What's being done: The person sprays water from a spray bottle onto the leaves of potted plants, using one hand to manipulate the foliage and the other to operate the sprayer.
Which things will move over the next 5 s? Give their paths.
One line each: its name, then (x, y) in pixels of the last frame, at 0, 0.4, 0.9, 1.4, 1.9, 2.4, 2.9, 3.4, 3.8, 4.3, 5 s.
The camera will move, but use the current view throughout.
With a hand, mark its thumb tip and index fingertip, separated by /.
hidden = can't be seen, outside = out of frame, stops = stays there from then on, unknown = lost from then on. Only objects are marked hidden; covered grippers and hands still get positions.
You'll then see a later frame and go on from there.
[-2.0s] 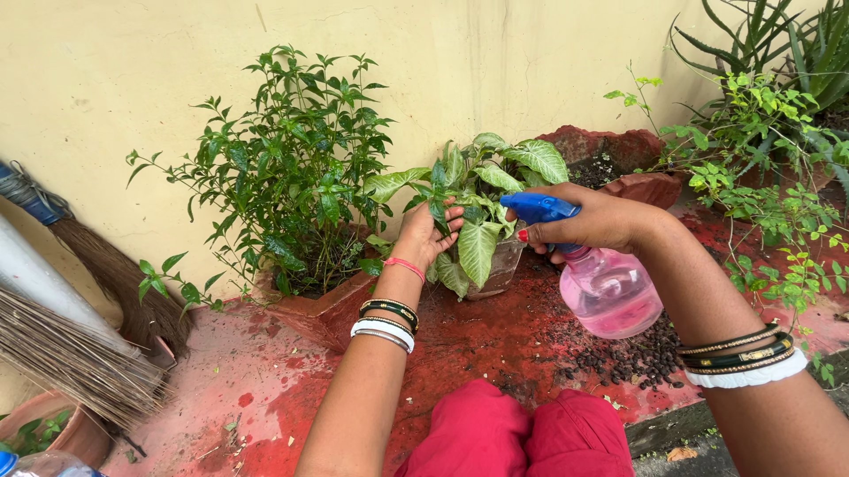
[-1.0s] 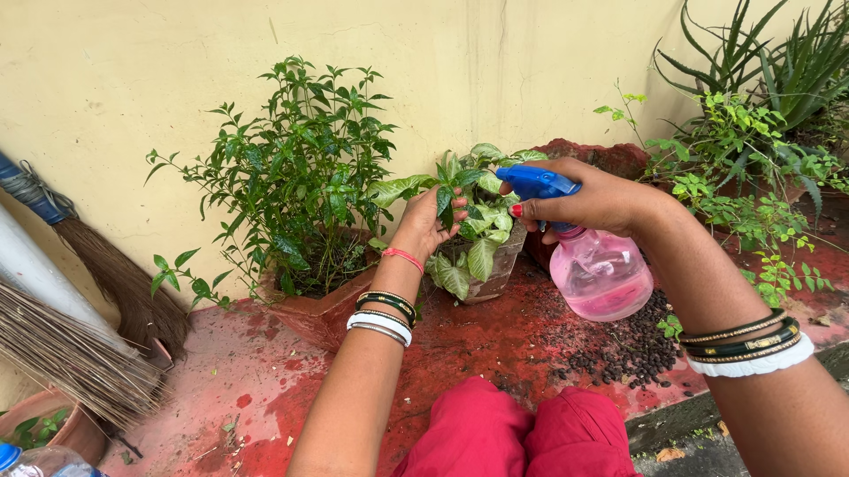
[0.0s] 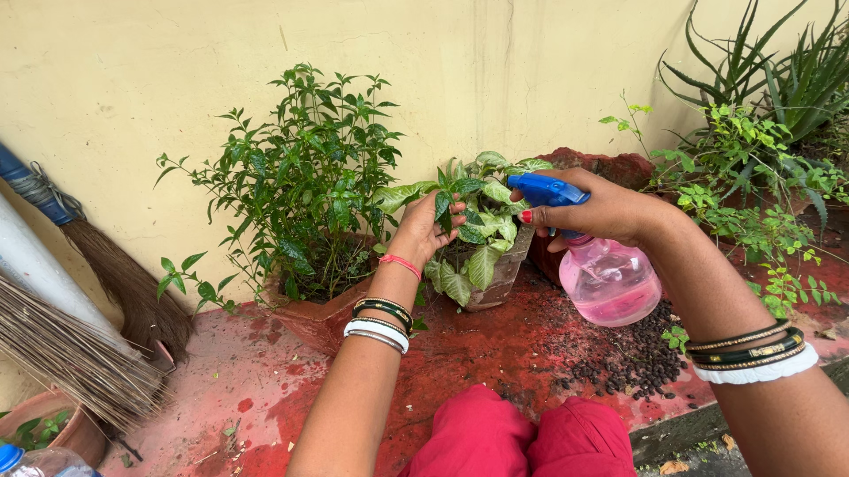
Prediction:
pink spray bottle with blue trigger head: (598, 264) (603, 264) (564, 260) (560, 272) (578, 271) (572, 244) (553, 239) (529, 243) (520, 248) (505, 253) (525, 261)
left hand: (439, 188)/(452, 197) (441, 188)/(456, 198) (454, 200)/(453, 205) (473, 193)/(473, 202) (489, 189)/(491, 199) (484, 204)/(490, 205) (489, 200)/(491, 199) (456, 194)/(458, 192) (408, 207)/(403, 202) (392, 218)/(371, 227) (406, 205)/(405, 201)
right hand: (529, 223)/(509, 196) (533, 227)/(513, 205) (528, 208)/(519, 197) (539, 221)/(532, 224) (555, 219)/(549, 228) (548, 226)/(542, 232) (531, 233)/(528, 231) (506, 243)/(501, 238) (496, 246)/(498, 240) (482, 261)/(476, 249) (506, 270)/(499, 257)

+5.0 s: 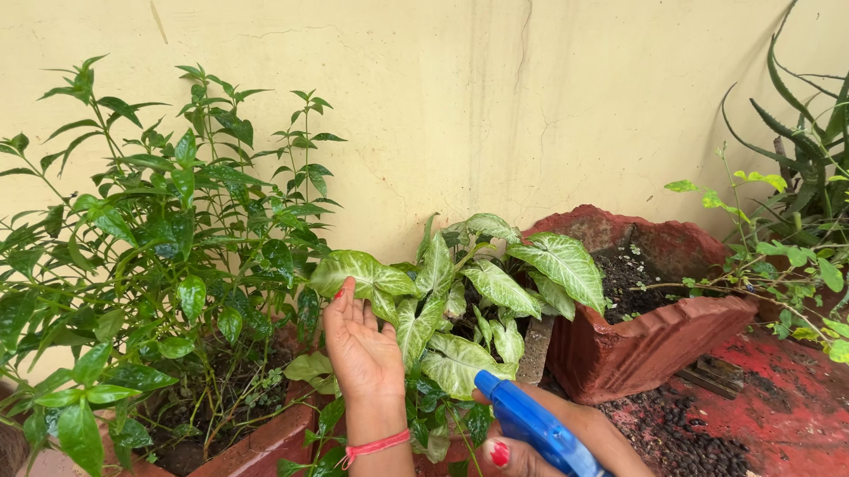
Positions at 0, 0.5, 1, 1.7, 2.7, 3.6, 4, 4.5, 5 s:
pink spray bottle with blue trigger head: (537, 427) (540, 415) (556, 406) (593, 395) (619, 440) (536, 412) (528, 414) (538, 412) (544, 412)
left hand: (339, 296)/(350, 275) (370, 282)/(378, 255) (374, 283)/(373, 258) (489, 288)/(481, 275) (399, 381)/(407, 362) (358, 376)/(363, 354) (372, 372)/(368, 350) (378, 375)/(389, 344) (374, 369)/(359, 342)
right hand: (501, 452)/(490, 400) (495, 439)/(489, 386) (514, 421)/(510, 377) (547, 401)/(553, 366) (579, 434)/(577, 384) (494, 418)/(495, 385) (484, 429)/(486, 387) (497, 425)/(495, 382) (509, 423)/(502, 379)

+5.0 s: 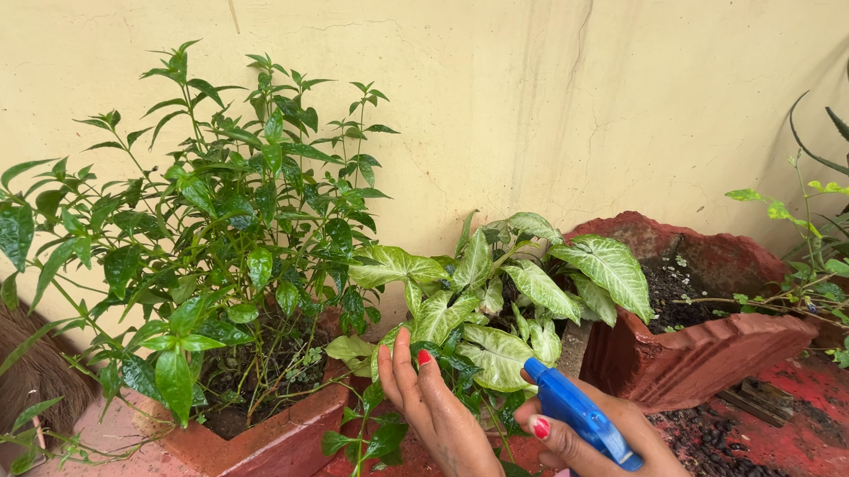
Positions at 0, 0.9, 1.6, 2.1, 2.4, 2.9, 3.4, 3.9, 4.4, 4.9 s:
pink spray bottle with blue trigger head: (581, 415) (597, 420) (606, 435) (597, 444) (605, 473) (594, 475) outside outside outside (580, 440)
left hand: (417, 357)/(401, 330) (491, 358)/(460, 344) (473, 355)/(501, 343) (483, 358)/(488, 342) (478, 355)/(484, 336) (480, 356)/(488, 334) (484, 352)/(490, 330) (488, 355)/(494, 333) (495, 353)/(498, 335) (493, 355)/(505, 355)
right hand: (546, 422)/(538, 380) (556, 422)/(546, 389) (567, 441)/(557, 394) (553, 435)/(543, 388) (570, 414)/(572, 375) (554, 410)/(548, 372) (543, 415)/(537, 374) (547, 408)/(539, 378) (549, 425)/(542, 376) (561, 445)/(550, 399)

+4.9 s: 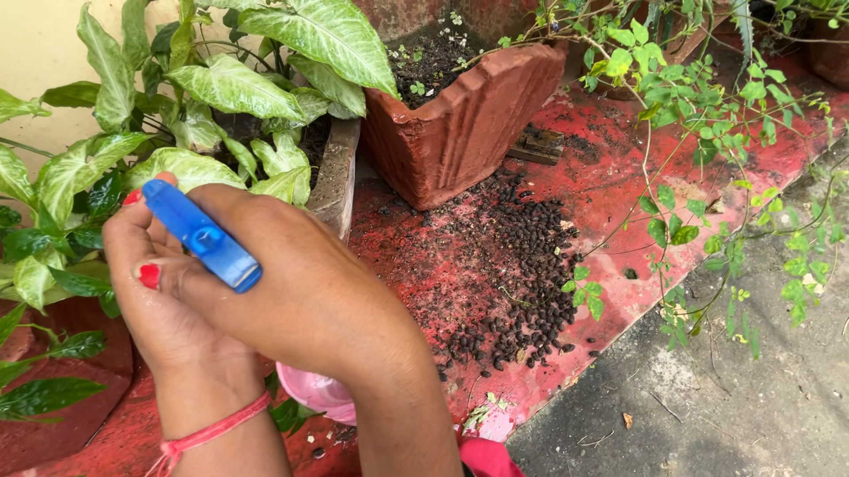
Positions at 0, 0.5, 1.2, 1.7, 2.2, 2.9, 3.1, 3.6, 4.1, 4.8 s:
pink spray bottle with blue trigger head: (225, 262) (213, 258) (209, 308) (253, 352) (262, 352) (372, 313) (392, 304) (381, 310) (387, 299) (376, 285)
left hand: (132, 195)/(163, 189) (143, 189)/(182, 185) (54, 224)/(122, 196) (30, 223)/(104, 176) (27, 223)/(108, 169) (81, 187)/(131, 171) (233, 211)/(254, 209) (209, 184)/(252, 169) (124, 184)/(207, 143) (113, 184)/(199, 143)
right hand: (161, 285)/(167, 224) (148, 276)/(178, 235) (127, 337)/(126, 265) (166, 332)/(155, 257) (180, 332)/(156, 265) (319, 280)/(302, 213) (331, 262)/(323, 218) (309, 270)/(294, 239) (330, 255)/(307, 215) (319, 241)/(314, 182)

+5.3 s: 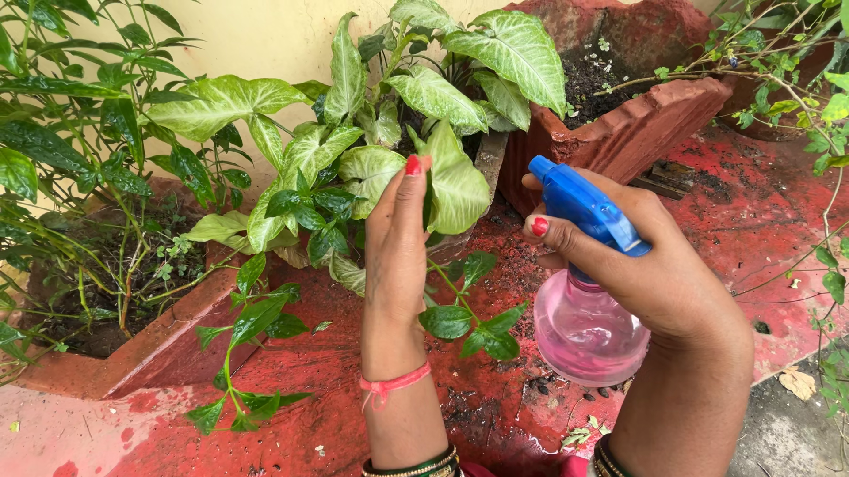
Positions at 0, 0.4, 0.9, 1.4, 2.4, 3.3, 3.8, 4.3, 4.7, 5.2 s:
pink spray bottle with blue trigger head: (588, 282) (573, 294) (544, 309) (526, 313) (495, 311) (562, 292) (554, 281) (522, 280) (501, 287) (483, 303)
left hand: (408, 169)/(435, 157) (381, 185)/(394, 196) (308, 190)/(307, 188) (296, 206)/(308, 204) (264, 199)/(273, 187) (410, 164)/(428, 140) (391, 165)/(412, 139) (289, 193)/(314, 170) (275, 201)/(284, 168) (270, 212)/(282, 184)
right hand: (541, 233)/(532, 184) (531, 252)/(515, 197) (482, 284)/(466, 250) (475, 286)/(457, 226) (435, 289)/(422, 237) (516, 242)/(499, 214) (510, 220)/(503, 181) (475, 235)/(468, 191) (454, 245)/(443, 202) (430, 275)/(416, 221)

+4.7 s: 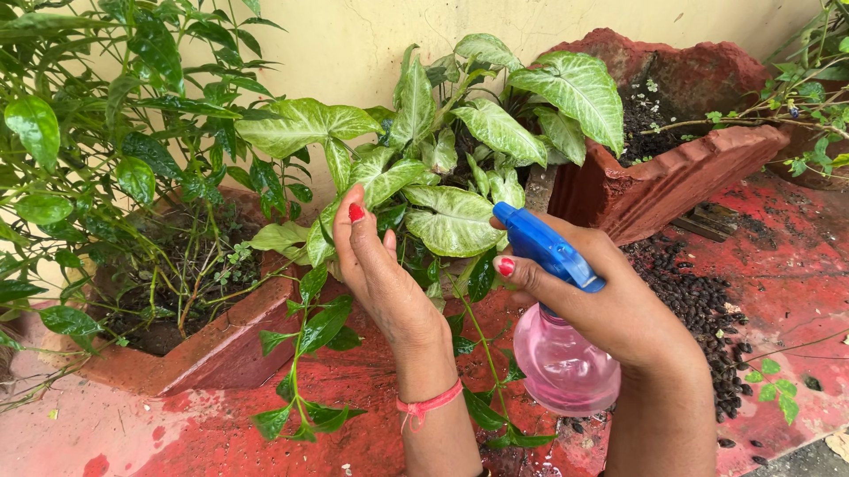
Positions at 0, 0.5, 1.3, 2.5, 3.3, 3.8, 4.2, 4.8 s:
pink spray bottle with blue trigger head: (560, 318) (544, 333) (548, 327) (543, 327) (528, 344) (531, 344) (532, 341) (542, 338)
left hand: (355, 216)/(360, 186) (345, 226)/(351, 200) (354, 224)/(370, 196) (320, 222)/(330, 193) (322, 227)/(340, 196) (359, 207)/(365, 179) (373, 209)/(377, 198) (416, 216)/(383, 179)
right hand: (516, 273)/(506, 229) (493, 300)/(480, 246) (499, 299)/(481, 247) (498, 300)/(489, 239) (470, 319)/(453, 256) (477, 318)/(460, 258) (476, 314)/(460, 257) (486, 306)/(472, 249)

